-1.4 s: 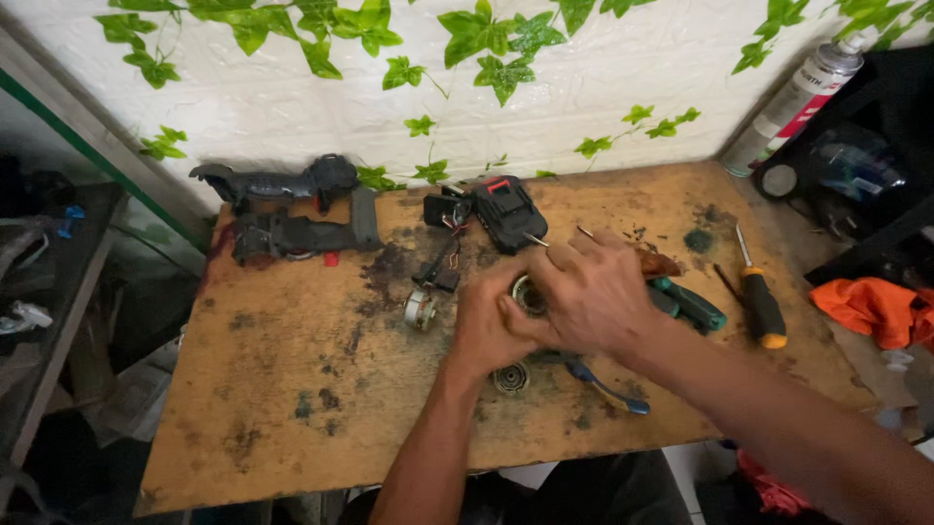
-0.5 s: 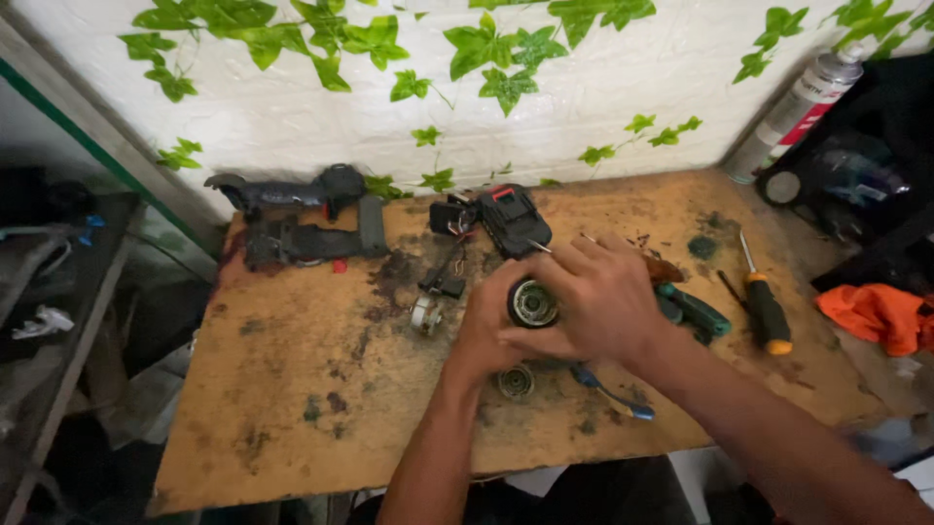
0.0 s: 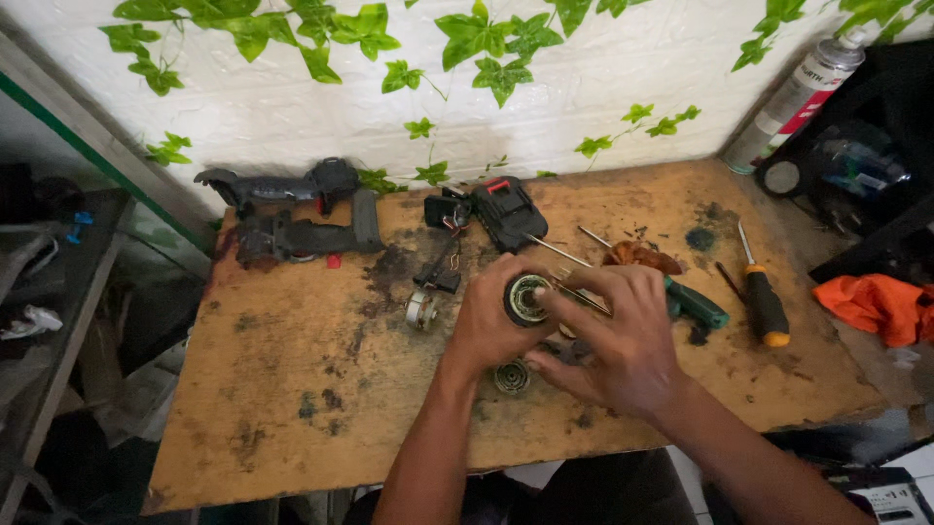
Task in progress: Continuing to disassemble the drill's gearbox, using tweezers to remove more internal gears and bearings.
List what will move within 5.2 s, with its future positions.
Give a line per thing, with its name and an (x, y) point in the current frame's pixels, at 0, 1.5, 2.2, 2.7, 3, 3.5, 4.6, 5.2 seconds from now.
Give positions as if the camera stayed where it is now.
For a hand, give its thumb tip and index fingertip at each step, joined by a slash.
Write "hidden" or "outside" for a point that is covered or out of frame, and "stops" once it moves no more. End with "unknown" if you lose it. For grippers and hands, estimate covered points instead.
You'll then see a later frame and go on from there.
black cylindrical drill gearbox: (528, 299) (530, 301) (529, 300) (532, 298) (495, 270) (497, 286) (488, 298) (486, 299)
left hand: (562, 301)/(552, 280) (567, 319)/(549, 280) (565, 302)/(553, 281) (560, 305)/(547, 276) (538, 289)/(518, 270) (469, 238)/(518, 248) (443, 236)/(513, 267) (435, 237)/(507, 265)
right hand: (527, 354)/(536, 295) (516, 347)/(524, 294) (529, 352)/(541, 296) (533, 343)/(560, 286) (526, 334)/(547, 268) (511, 336)/(526, 291) (516, 350)/(529, 317) (512, 350)/(535, 351)

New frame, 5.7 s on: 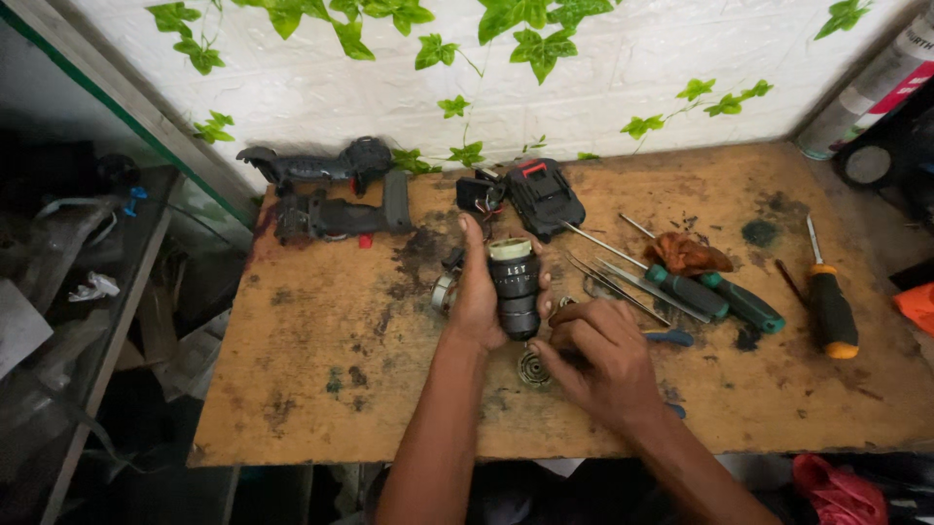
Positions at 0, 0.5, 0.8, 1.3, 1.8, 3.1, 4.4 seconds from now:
black cylindrical drill gearbox: (514, 287) (513, 288) (513, 288) (517, 286) (555, 291) (541, 301) (546, 283)
left hand: (462, 219)/(536, 252) (461, 219)/(537, 253) (459, 220)/(537, 254) (516, 259)/(534, 253) (589, 338)/(571, 228) (582, 312)/(582, 290) (580, 289)/(561, 286)
right hand: (532, 340)/(558, 348) (534, 342)/(558, 350) (534, 342)/(560, 350) (537, 340)/(567, 350) (535, 321)/(557, 265) (515, 334)/(550, 281) (522, 292)/(563, 273)

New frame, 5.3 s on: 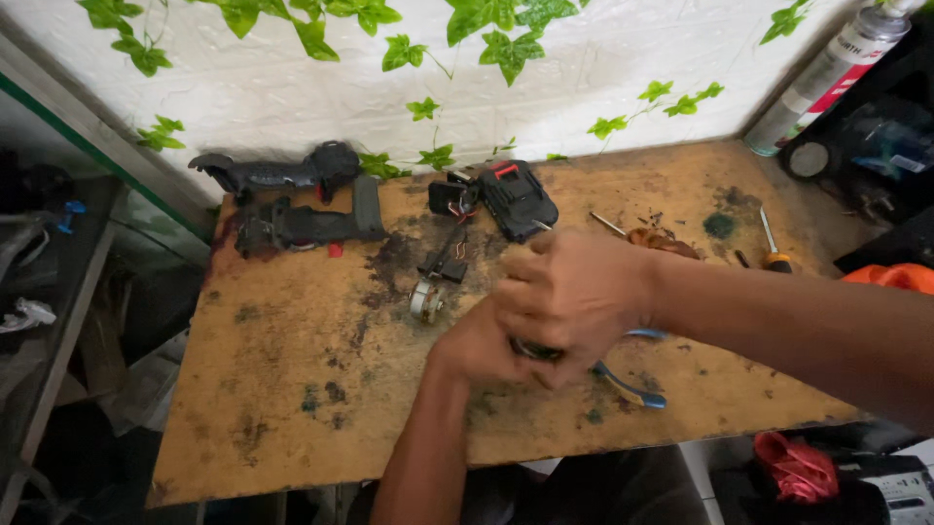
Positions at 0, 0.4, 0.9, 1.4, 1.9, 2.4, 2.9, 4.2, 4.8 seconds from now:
black cylindrical drill gearbox: (534, 343) (528, 310) (550, 327) (521, 296) (536, 289) (541, 293) (545, 296) (512, 285) (443, 361)
left hand: (556, 341)/(547, 316) (552, 316)/(559, 309) (592, 315)/(568, 302) (546, 298)/(525, 305) (577, 306)/(563, 272) (576, 300)/(565, 271) (576, 301)/(564, 277) (550, 283)/(533, 257) (498, 355)/(458, 336)
right hand: (516, 364)/(529, 321) (506, 320)/(533, 285) (526, 359)/(536, 297) (495, 293)/(525, 274) (575, 333)/(593, 288) (567, 348)/(578, 323) (565, 343)/(571, 321) (628, 345)/(610, 337) (594, 340)/(618, 367)

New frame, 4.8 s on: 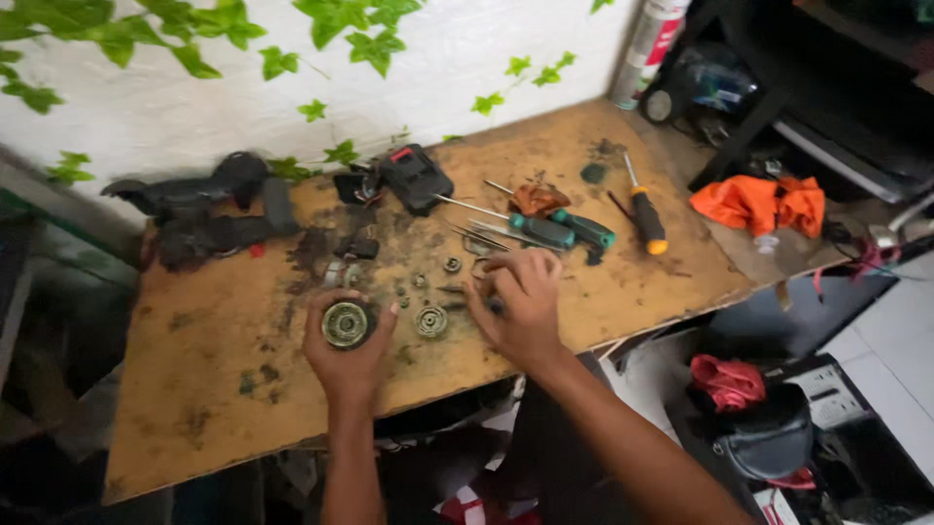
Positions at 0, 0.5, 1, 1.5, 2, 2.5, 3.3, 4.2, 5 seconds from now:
black cylindrical drill gearbox: (346, 322) (364, 323) (372, 317) (373, 310) stops
left hand: (396, 310)/(356, 299) (397, 321)/(365, 300) (400, 321)/(379, 292) (394, 316)/(373, 287) stops
right hand: (466, 280)/(489, 297) (517, 265)/(507, 260) (490, 276)/(495, 267) (492, 313)/(486, 287) (448, 286)/(440, 260) (431, 280)/(426, 280) (452, 255)/(438, 256) (439, 271)/(432, 241) (441, 270)/(425, 249)

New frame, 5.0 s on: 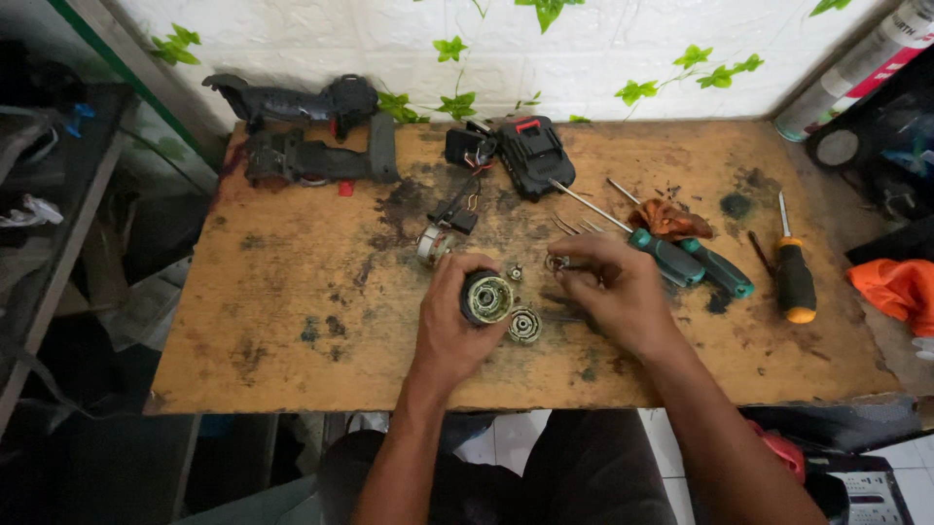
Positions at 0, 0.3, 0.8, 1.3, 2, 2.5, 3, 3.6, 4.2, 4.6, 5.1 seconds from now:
metal tweezers: (568, 227) (568, 227) (568, 227) (568, 227) (671, 256) (631, 245) (621, 245) (615, 246) (616, 253) stops
right hand: (562, 271)/(553, 243) (555, 280)/(542, 269) (751, 232)/(751, 277) (608, 264)/(606, 255) (660, 249)/(656, 222) (614, 255)/(616, 247) (604, 246)/(607, 253) (588, 257)/(590, 263) (578, 261)/(580, 261) (579, 259)/(578, 263) (590, 263)/(589, 256)

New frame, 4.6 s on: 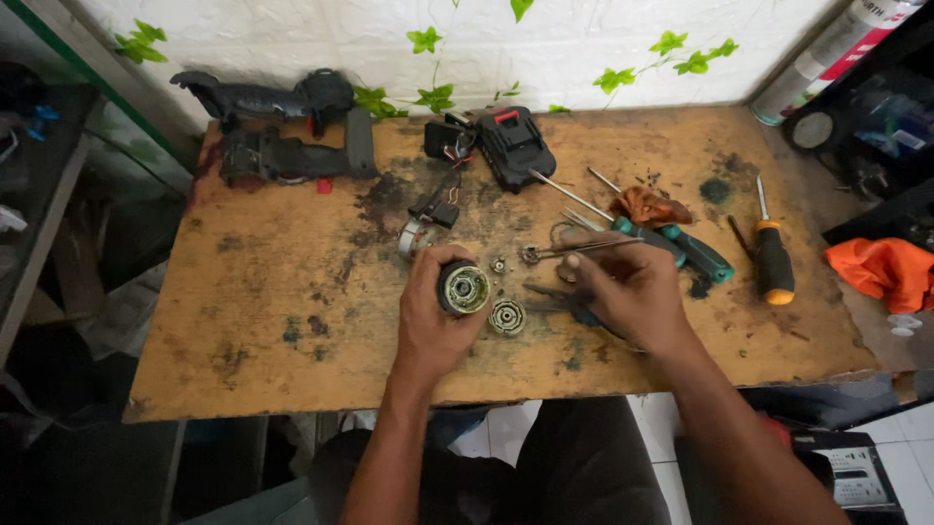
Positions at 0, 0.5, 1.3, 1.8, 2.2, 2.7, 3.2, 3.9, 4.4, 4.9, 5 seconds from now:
small round metal gear: (530, 255) (526, 254) (526, 257) (530, 257) (532, 257) (535, 246) (495, 264) (493, 274) (493, 281) stops
metal tweezers: (591, 246) (589, 248) (589, 254) (589, 258) (586, 265) (598, 248) (577, 257) (593, 289) (578, 312) (532, 366) (537, 362)
left hand: (482, 304)/(468, 264) (482, 304)/(470, 262) (482, 302)/(468, 263) (482, 303)/(470, 265) (482, 300)/(468, 260) (486, 304)/(470, 267) (505, 303)/(474, 257) (499, 304)/(476, 274) (501, 299)/(483, 273) stops
right hand: (557, 251)/(557, 254) (569, 254)/(568, 247) (570, 249)/(568, 247) (573, 255)/(573, 253) (570, 268)/(567, 253) (596, 245)/(593, 244) (574, 255)/(570, 247) (572, 282)/(581, 275) (566, 306)/(566, 291) (525, 357)/(515, 330) (522, 352)/(519, 329)

